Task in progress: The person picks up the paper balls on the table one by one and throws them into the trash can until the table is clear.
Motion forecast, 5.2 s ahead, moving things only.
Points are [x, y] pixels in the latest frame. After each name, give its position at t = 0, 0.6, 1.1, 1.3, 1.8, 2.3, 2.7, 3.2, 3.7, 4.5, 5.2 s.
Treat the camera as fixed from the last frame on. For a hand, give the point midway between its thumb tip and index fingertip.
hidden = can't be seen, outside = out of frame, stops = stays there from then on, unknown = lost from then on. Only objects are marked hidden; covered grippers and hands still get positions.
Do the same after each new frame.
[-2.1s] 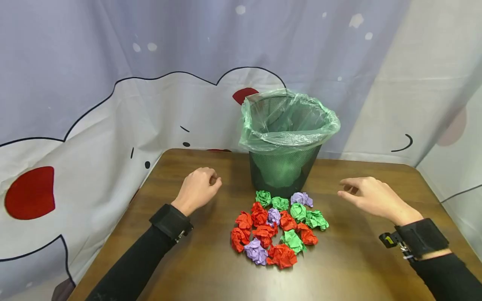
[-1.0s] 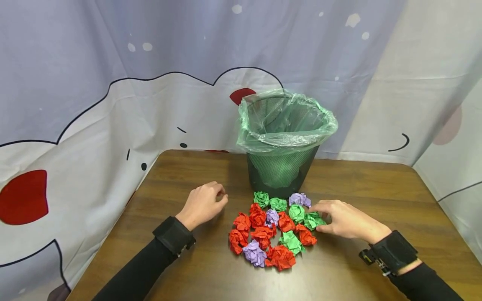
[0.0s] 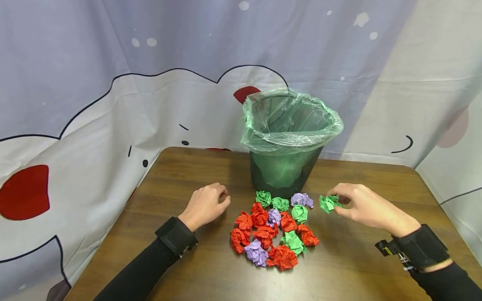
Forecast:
green crumpled paper ball: [329, 203] [348, 165] [358, 127] [353, 112] [322, 101] [279, 162] stops
left hand: [225, 197] [226, 198] [227, 200] [227, 200] [228, 202] [229, 203] [231, 204] [234, 206] [240, 208] [248, 216] [245, 215]
right hand: [325, 202] [345, 165] [357, 128] [352, 114] [320, 104] [316, 112] [328, 126] [337, 148] [332, 168] [329, 189] [328, 196]

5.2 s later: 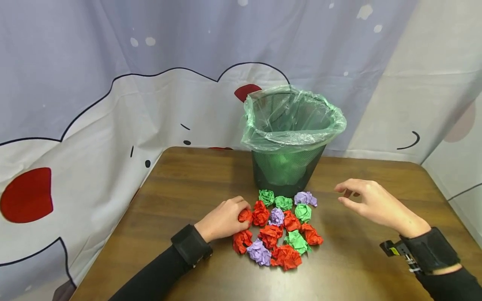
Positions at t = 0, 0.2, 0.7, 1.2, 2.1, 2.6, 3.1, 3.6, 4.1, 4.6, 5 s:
red crumpled paper ball: [245, 216] [243, 213] [239, 200] [238, 188] [239, 179] [238, 175] [228, 152] [240, 116] [266, 98] [275, 162] [275, 162]
left hand: [247, 215] [245, 212] [239, 197] [239, 185] [240, 178] [237, 172] [227, 148] [238, 113] [263, 96] [268, 104] [258, 114]
right hand: [332, 195] [331, 196] [331, 197] [333, 199] [332, 204] [333, 205] [331, 205] [333, 206] stops

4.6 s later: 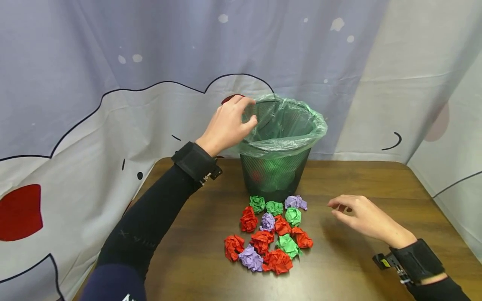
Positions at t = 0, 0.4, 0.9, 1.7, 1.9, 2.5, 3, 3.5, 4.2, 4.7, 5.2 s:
purple crumpled paper ball: [295, 202] [295, 202] [295, 202] [295, 202] [295, 202] [295, 202] [295, 202] [294, 204] [295, 204] [301, 205] [308, 200]
left hand: [252, 112] [243, 122] [228, 138] [226, 176] [228, 185] [233, 202] [233, 204] [233, 205] stops
right hand: [325, 208] [323, 210] [320, 210] [317, 212] [315, 212] [304, 206] [295, 204] [296, 205] [289, 202] [294, 206] [302, 198]

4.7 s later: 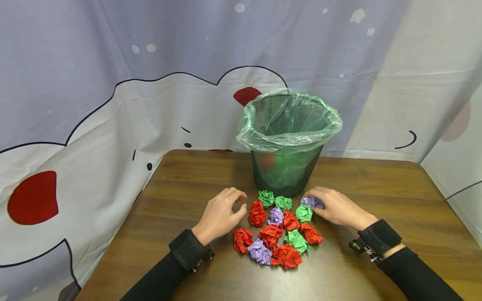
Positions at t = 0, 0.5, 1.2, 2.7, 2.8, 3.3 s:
purple crumpled paper ball: [311, 201] [318, 197] [335, 172] [326, 107] [322, 103] [295, 175]
right hand: [304, 202] [313, 195] [331, 172] [322, 108] [317, 104] [304, 102]

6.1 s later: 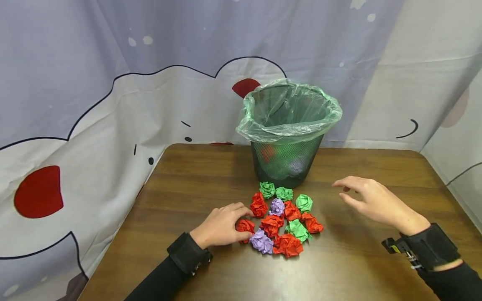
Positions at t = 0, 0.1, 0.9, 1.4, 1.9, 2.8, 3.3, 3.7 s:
red crumpled paper ball: [245, 229] [245, 229] [242, 220] [241, 199] [239, 164] [250, 106] [256, 87] [267, 81]
left hand: [250, 223] [250, 224] [246, 217] [244, 196] [240, 162] [249, 103] [256, 83] [268, 81]
right hand: [333, 189] [332, 191] [331, 195] [330, 198] stops

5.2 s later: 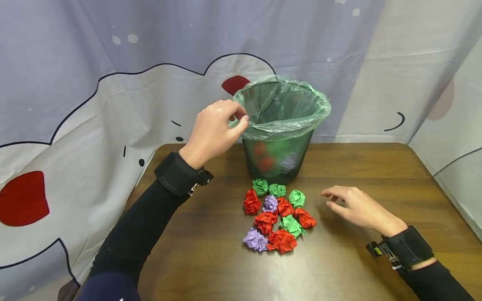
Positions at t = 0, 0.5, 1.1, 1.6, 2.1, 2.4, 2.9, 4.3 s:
green crumpled paper ball: [297, 198] [297, 198] [297, 198] [297, 198] [297, 198] [297, 198] [297, 197] [336, 141]
left hand: [242, 120] [243, 150] [248, 183] [248, 197] [248, 202] [248, 204] stops
right hand: [319, 198] [317, 197] [313, 194] [303, 192] [293, 193] [290, 194] [289, 197] [327, 141]

